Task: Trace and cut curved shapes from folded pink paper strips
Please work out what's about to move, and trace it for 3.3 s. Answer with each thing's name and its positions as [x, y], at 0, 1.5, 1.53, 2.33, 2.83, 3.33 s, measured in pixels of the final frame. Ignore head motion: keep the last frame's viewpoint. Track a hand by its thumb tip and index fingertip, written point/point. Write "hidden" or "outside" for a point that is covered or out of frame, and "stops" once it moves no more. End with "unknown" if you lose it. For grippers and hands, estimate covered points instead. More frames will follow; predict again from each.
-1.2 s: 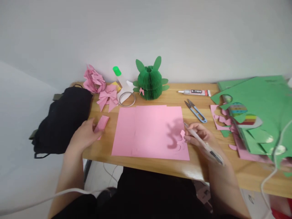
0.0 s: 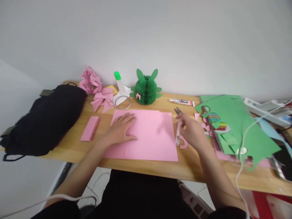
white pen: [178, 132] [166, 139] stops
left hand: [136, 136]/[135, 118] [158, 119]/[161, 126] [160, 121]/[162, 127] [167, 131]/[166, 129] [167, 133]/[162, 136] [164, 129]/[162, 132]
right hand: [179, 125]/[174, 121] [169, 125]/[169, 123] [169, 125]/[169, 124] [164, 131]/[166, 122] [167, 126]/[165, 126] [164, 128]/[168, 135]

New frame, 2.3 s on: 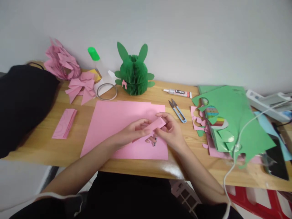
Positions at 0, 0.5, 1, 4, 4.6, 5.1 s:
plain folded pink paper strip: [151, 128] [149, 127] [146, 130] [133, 125] [140, 121] [140, 126]
left hand: [155, 130]/[155, 126] [156, 132]/[150, 134] [153, 127]/[151, 130] [144, 120]/[140, 118] [142, 113]/[145, 111] [141, 119]/[141, 115]
right hand: [153, 128]/[157, 117] [156, 123]/[155, 122] [153, 125]/[157, 133] unknown

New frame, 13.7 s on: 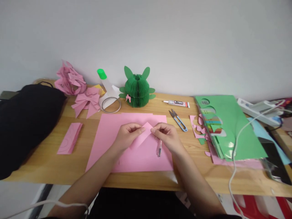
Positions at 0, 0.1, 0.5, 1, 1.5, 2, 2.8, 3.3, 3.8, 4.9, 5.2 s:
plain folded pink paper strip: [142, 136] [142, 136] [141, 135] [142, 134] [144, 139] [144, 143] [143, 145] [142, 144] [134, 156] [134, 183] [132, 181]
left hand: [147, 129]/[144, 131] [146, 129]/[144, 130] [146, 127]/[143, 129] [145, 128]/[144, 129] [147, 132]/[148, 134] [148, 137]/[147, 140] [149, 138]/[148, 140] [147, 137]/[147, 141] [138, 147]/[137, 150] [135, 176]/[136, 173] [131, 174]/[133, 173]
right hand: [150, 130]/[154, 134] [150, 129]/[154, 134] [150, 129]/[154, 133] [151, 129]/[154, 132] [149, 131]/[151, 133] [158, 132]/[159, 133] [151, 134]/[153, 138] [151, 137]/[152, 140] [149, 142]/[153, 145] [141, 175]/[141, 182] [139, 171]/[139, 178]

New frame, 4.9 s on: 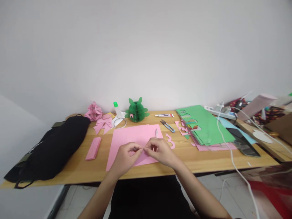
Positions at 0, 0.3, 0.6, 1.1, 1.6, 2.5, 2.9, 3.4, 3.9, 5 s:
white pen: [156, 134] [156, 134] [156, 134] [156, 134] [156, 134] [158, 134] [177, 135] [181, 141] stops
wavy pink paper template: [170, 141] [170, 141] [170, 141] [170, 141] [170, 141] [170, 141] [170, 141] [171, 142] [144, 156] [111, 160]
plain folded pink paper strip: [142, 155] [141, 156] [139, 156] [134, 154] [140, 147] [134, 147] [129, 150] [133, 150] [142, 153] [113, 164]
large pink paper sheets: [136, 144] [136, 144] [136, 144] [136, 144] [136, 144] [136, 144] [136, 144] [136, 144] [136, 144] [141, 163]
left hand: [142, 149]/[143, 151] [140, 150]/[141, 152] [137, 150]/[138, 151] [130, 150]/[132, 151] [127, 153]/[127, 156] [134, 149]/[133, 151] [131, 145]/[129, 143] [133, 150]/[131, 141] [144, 147]/[144, 151] [116, 157]/[112, 160]
right hand: [145, 150]/[146, 153] [144, 150]/[145, 154] [141, 149]/[142, 153] [140, 146]/[141, 151] [153, 141]/[153, 145] [159, 143]/[157, 136] [182, 141]/[181, 137] [170, 142]/[172, 146] [142, 154]/[143, 152] [173, 168]/[175, 182]

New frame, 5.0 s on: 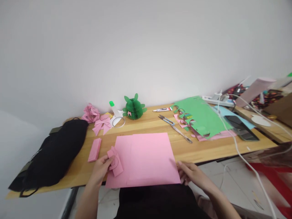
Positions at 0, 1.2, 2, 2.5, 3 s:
wavy pink paper template: [114, 159] [115, 151] [119, 152] [129, 147] [151, 133]
plain folded pink paper strip: [116, 162] [117, 155] [121, 157] [130, 152] [151, 138]
large pink paper sheets: [143, 159] [197, 115] [189, 107] [194, 108] [199, 110]
left hand: [117, 156]/[115, 159] [119, 153]/[115, 151] [123, 154]/[120, 152] [132, 147]/[129, 148] [152, 133]/[149, 137]
right hand: [175, 160]/[178, 172] [202, 129]/[204, 127] [192, 122]/[195, 118] unknown

